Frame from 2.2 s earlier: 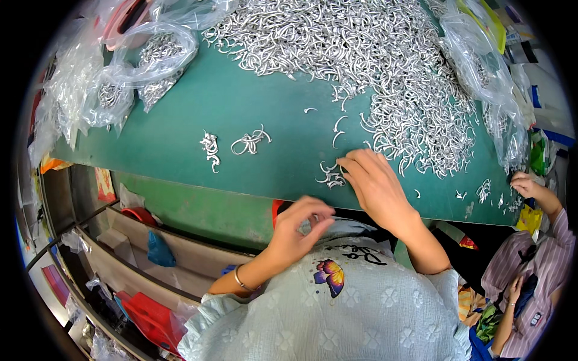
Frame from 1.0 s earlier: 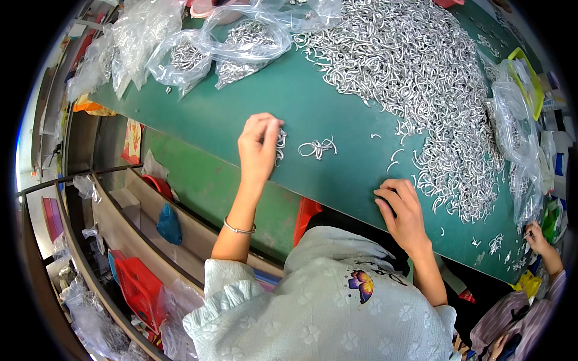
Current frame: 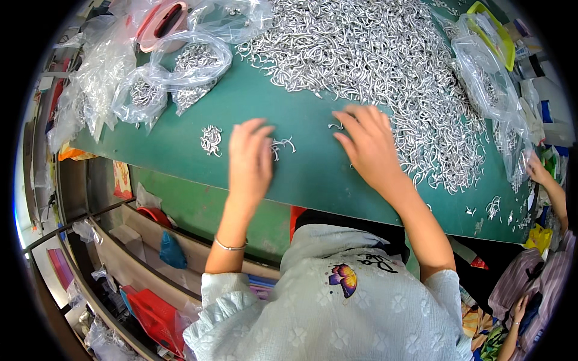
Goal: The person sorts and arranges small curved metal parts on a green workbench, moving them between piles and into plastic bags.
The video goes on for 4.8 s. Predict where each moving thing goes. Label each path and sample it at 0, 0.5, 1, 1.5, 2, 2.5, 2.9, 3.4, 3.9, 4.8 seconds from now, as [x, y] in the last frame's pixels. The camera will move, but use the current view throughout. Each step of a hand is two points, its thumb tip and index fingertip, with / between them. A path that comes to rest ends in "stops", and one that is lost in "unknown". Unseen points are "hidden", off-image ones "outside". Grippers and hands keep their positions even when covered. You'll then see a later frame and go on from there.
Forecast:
left hand: [265, 141]/[268, 128] [343, 193]/[349, 180] [352, 201]/[360, 194] [363, 204]/[368, 190] [362, 206]/[367, 198] [346, 175]/[361, 162] [336, 150]/[342, 143] [321, 173]/[324, 162] [321, 175]/[324, 162] [314, 154]/[321, 142]
right hand: [343, 140]/[343, 126] [370, 165]/[373, 145] [387, 140]/[384, 129] [378, 189]/[382, 182] [385, 173]/[388, 164] [378, 164]/[381, 153] [395, 170]/[399, 161] [337, 186]/[332, 177] [351, 150]/[358, 142] [350, 134]/[355, 126]

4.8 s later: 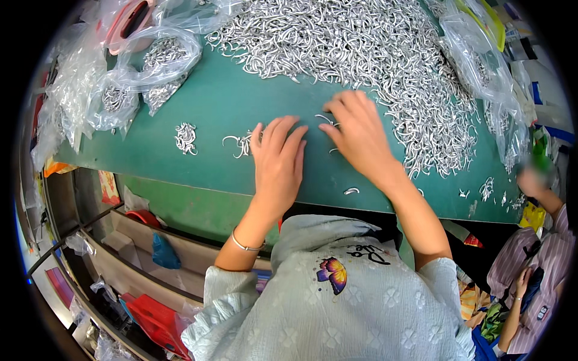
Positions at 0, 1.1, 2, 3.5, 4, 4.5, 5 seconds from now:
left hand: [295, 143]/[300, 130] [332, 169]/[338, 161] [356, 195]/[360, 180] [371, 197]/[384, 201] [369, 192]/[377, 173] [369, 188]/[374, 163] [455, 179]/[461, 167]
right hand: [332, 119]/[336, 110] [361, 184]/[357, 168] [368, 177]/[394, 145] [386, 179]/[393, 169] [391, 185]/[395, 178] [386, 185]/[393, 181] [464, 184]/[463, 184]

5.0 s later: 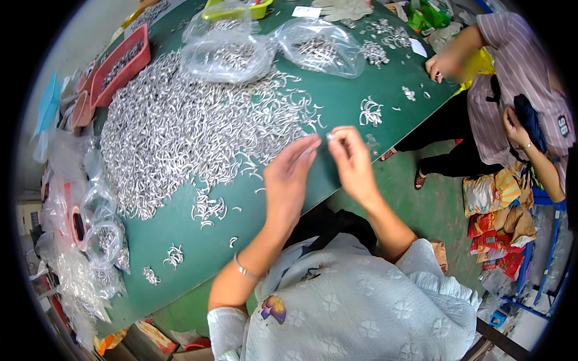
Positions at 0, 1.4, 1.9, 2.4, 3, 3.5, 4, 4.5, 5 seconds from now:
handful of curved metal parts: hidden [260, 159] [236, 143] [205, 150] [219, 155] hidden hidden hidden hidden
left hand: [305, 153]/[307, 136] [255, 179]/[242, 139] [225, 148]/[226, 135] [185, 143]/[185, 128] [191, 142]/[191, 122] [242, 172]/[237, 143] [235, 177]/[232, 154] [273, 198]/[276, 180] [277, 200]/[281, 186]
right hand: [327, 143]/[329, 142] [249, 165]/[241, 150] [262, 162]/[246, 131] [280, 112]/[277, 104] [293, 128]/[291, 124] [288, 158]/[283, 146] [280, 159]/[274, 146] [288, 138]/[287, 129] [281, 148]/[278, 141]

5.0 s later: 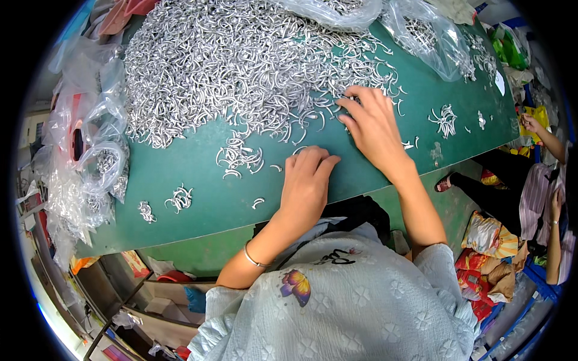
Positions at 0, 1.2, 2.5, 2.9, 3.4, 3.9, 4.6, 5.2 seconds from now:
left hand: [323, 171]/[335, 158] [332, 181]/[331, 165] [333, 183]/[340, 171] [334, 184]/[339, 172] [344, 170]/[348, 158] [344, 170]/[356, 155] [351, 180]/[360, 168] [352, 176]/[360, 156]
right hand: [348, 117]/[349, 108] [343, 129]/[346, 122] [364, 129]/[368, 122] [355, 158]/[357, 155] [381, 110]/[385, 106] [373, 132]/[375, 127] [358, 127]/[361, 119] [366, 145]/[364, 138]

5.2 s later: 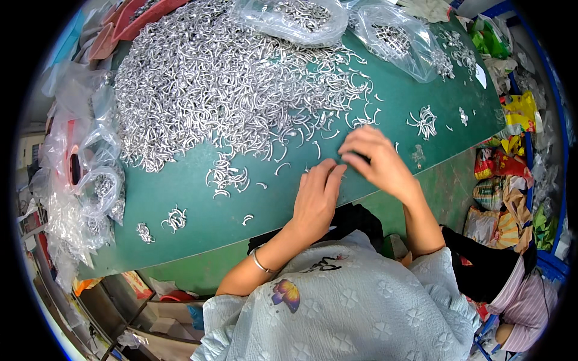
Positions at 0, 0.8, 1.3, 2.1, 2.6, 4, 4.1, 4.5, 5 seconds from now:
left hand: [337, 186]/[342, 167] [342, 186]/[349, 168] [343, 197]/[354, 178] [343, 197]/[355, 180] [343, 197]/[354, 182] [342, 204]/[355, 186] [341, 203]/[353, 187] [333, 197]/[346, 186] [332, 196]/[345, 180]
right hand: [347, 155]/[344, 149] [333, 129]/[331, 122] [337, 127]/[337, 119] [312, 111]/[303, 96] [357, 105]/[361, 101] [325, 140]/[329, 137] [328, 139]/[333, 136] [423, 133]/[424, 132] [393, 148]/[396, 138]

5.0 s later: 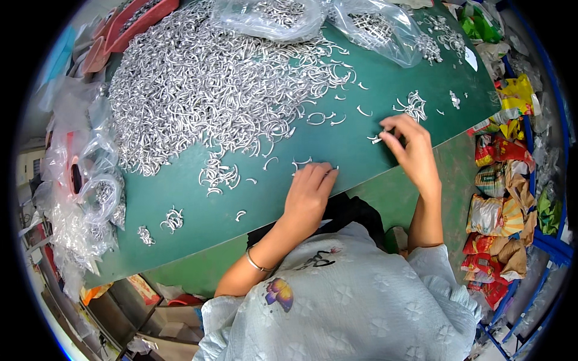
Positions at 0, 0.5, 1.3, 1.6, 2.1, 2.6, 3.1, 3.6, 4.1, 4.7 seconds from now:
small shiny metal piece: hidden hidden [288, 197] [288, 195] hidden hidden hidden [448, 96] hidden hidden
left hand: [324, 188]/[336, 171] [296, 172]/[297, 160] [282, 198]/[296, 178] [273, 198]/[294, 174] [289, 184]/[321, 175] [375, 144]/[376, 130] [352, 161]/[353, 142] [372, 144]/[377, 126] [367, 163]/[381, 150] [221, 216]/[224, 206]
right hand: [383, 136]/[385, 126] [337, 172]/[338, 162] [313, 165]/[315, 160] [317, 166]/[317, 159] [316, 197]/[312, 188] [374, 140]/[374, 134] [396, 125]/[397, 120] [445, 102]/[447, 98] [443, 68]/[449, 68] [452, 67]/[455, 66]

